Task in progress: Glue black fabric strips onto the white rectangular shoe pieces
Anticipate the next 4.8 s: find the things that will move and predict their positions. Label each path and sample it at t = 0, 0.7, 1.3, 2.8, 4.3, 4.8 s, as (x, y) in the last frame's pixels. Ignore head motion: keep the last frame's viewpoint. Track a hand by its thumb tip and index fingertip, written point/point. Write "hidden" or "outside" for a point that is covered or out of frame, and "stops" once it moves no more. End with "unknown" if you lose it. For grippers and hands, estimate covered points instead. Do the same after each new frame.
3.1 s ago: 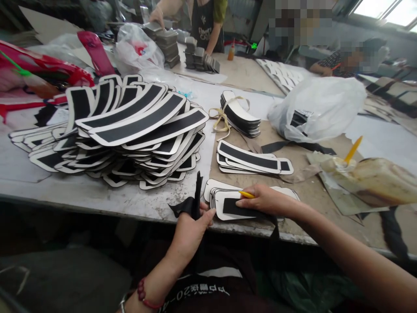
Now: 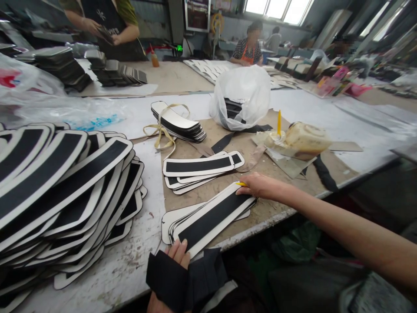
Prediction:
yellow-handled glue brush: (244, 184) (245, 183) (261, 190) (279, 219) (295, 117) (287, 132)
bundle of black fabric strips: (182, 276) (183, 277) (175, 290) hidden hidden hidden
white rectangular shoe piece: (214, 218) (214, 218) (219, 215) (210, 224) (216, 168) (216, 168)
black fabric strip: (214, 218) (214, 218) (219, 215) (209, 223) (216, 168) (216, 168)
left hand: (183, 267)/(191, 255) (181, 263)/(191, 255) (179, 287)/(183, 262) unknown
right hand: (237, 192)/(243, 189) (235, 192)/(245, 187) (253, 191)/(253, 188) (249, 194)/(259, 205) (290, 112)/(289, 117) (285, 130)/(283, 130)

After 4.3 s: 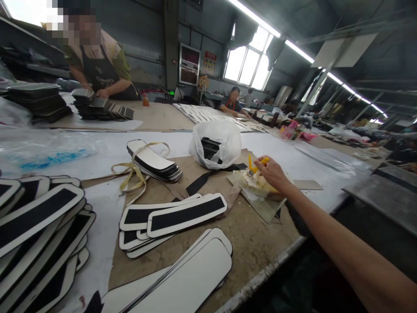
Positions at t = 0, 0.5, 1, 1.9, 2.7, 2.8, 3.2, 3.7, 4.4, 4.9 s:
yellow-handled glue brush: (261, 165) (256, 178) (249, 200) (222, 287) outside (217, 309) outside (224, 297) outside outside
right hand: (256, 161)/(256, 164) (254, 176)/(253, 175) unknown

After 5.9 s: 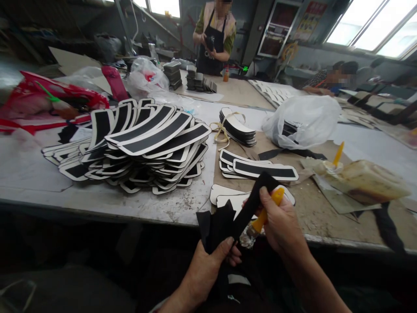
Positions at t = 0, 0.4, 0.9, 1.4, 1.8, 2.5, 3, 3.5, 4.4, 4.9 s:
yellow-handled glue brush: (262, 218) (282, 203) (237, 199) (232, 199) (290, 199) (304, 197) (317, 196) (316, 213) (312, 179) (333, 173)
bundle of black fabric strips: (216, 226) (194, 212) (205, 199) (208, 196) (208, 197) (210, 198) (209, 199) (205, 197) (217, 154) (200, 175)
white rectangular shoe piece: (251, 203) (251, 203) (251, 203) (251, 203) (253, 202) (249, 205) (250, 205) (252, 206) (259, 167) (258, 168)
black fabric strip: (248, 213) (279, 220) (248, 213) (248, 213) (251, 210) (243, 210) (246, 209) (250, 208) (258, 168) (258, 168)
left hand: (233, 235)/(237, 248) (215, 221)/(211, 224) (223, 207)/(218, 208) (223, 203)/(220, 210) (225, 205)/(220, 214) (229, 207)/(222, 217) (226, 208)/(219, 220) (223, 207)/(215, 211) (230, 159)/(225, 164) (216, 187)/(208, 194)
right hand: (260, 188)/(261, 199) (263, 205)/(274, 215) (230, 205)/(238, 208) (228, 205)/(233, 207) (279, 199)/(285, 206) (273, 194)/(280, 195) (283, 189)/(291, 191) (287, 193)/(300, 203) (291, 162)/(299, 171) (329, 159)/(320, 171)

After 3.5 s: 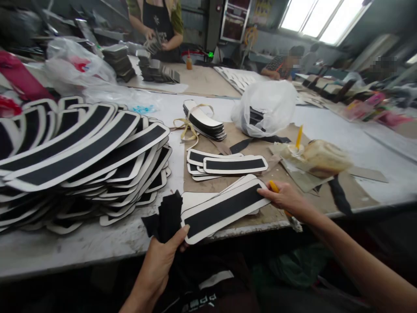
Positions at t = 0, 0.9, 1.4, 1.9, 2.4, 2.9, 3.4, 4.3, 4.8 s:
yellow-handled glue brush: (284, 205) (278, 170) (294, 164) (237, 209) (258, 186) (245, 214) (245, 210) (208, 233) (222, 235)
bundle of black fabric strips: (167, 218) (176, 162) (154, 195) (180, 224) (177, 224) (173, 222) (174, 221) (164, 231) (177, 234)
white rectangular shoe piece: (225, 211) (228, 165) stops
black fabric strip: (225, 211) (228, 165) stops
left hand: (189, 226)/(182, 231) (192, 166)/(189, 172) (176, 206)/(169, 214) (202, 230)/(196, 250) (199, 229)/(192, 253) (193, 225)/(186, 250) (193, 227)/(187, 252) (181, 242)/(187, 255) (195, 243)/(205, 258)
right hand: (257, 189)/(270, 197) (257, 156)/(266, 163) (289, 151)/(283, 162) (244, 192)/(238, 201) (254, 185)/(255, 186) (245, 213)/(239, 213) (237, 210)/(238, 213) (187, 233)/(197, 233) (204, 217)/(211, 229)

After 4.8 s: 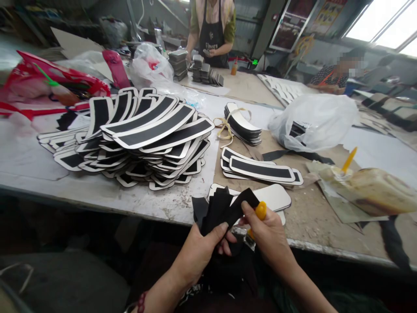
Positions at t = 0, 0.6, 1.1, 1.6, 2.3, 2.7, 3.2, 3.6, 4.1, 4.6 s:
yellow-handled glue brush: (255, 224) (269, 209) (233, 199) (230, 202) (250, 202) (288, 192) (301, 197) (298, 197) (281, 188) (298, 190)
bundle of black fabric strips: (214, 210) (194, 209) (205, 200) (207, 198) stops
white rectangular shoe piece: (257, 201) (257, 201) (257, 201) (257, 201) (257, 201) (254, 203) stops
black fabric strip: (237, 209) (275, 225) (253, 210) (253, 210) (255, 210) (253, 205) (250, 205) (249, 206) (249, 208) (252, 205)
left hand: (230, 222)/(235, 239) (215, 218)/(212, 221) (223, 210)/(217, 220) (225, 207)/(220, 217) (227, 208)/(219, 225) (227, 208)/(217, 229) (228, 207)/(218, 228) (228, 209)/(219, 231) stops
right hand: (241, 204)/(243, 217) (256, 213)/(269, 220) (232, 209)/(235, 210) (232, 209)/(232, 207) (252, 210)/(254, 207) (281, 194)/(286, 198) (275, 193)/(280, 194) (274, 194)/(278, 194) (272, 194)/(280, 195) (289, 188)/(288, 192)

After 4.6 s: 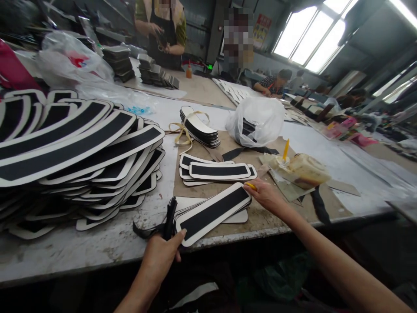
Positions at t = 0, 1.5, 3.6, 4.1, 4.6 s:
yellow-handled glue brush: (253, 186) (254, 202) hidden (260, 226) (260, 229)
bundle of black fabric strips: (166, 222) (131, 238) (119, 235) (121, 233) (133, 233)
white rectangular shoe piece: (214, 213) (200, 225) (203, 228) (197, 229) (205, 227)
black fabric strip: (214, 213) (200, 224) (205, 226) (198, 229) (206, 225)
left hand: (186, 227)/(178, 257) (159, 238)/(150, 231) (148, 232)/(136, 220) (150, 233)/(140, 219) (160, 236)/(163, 231)
right hand: (245, 186)/(245, 190) (237, 201)/(249, 209) unknown

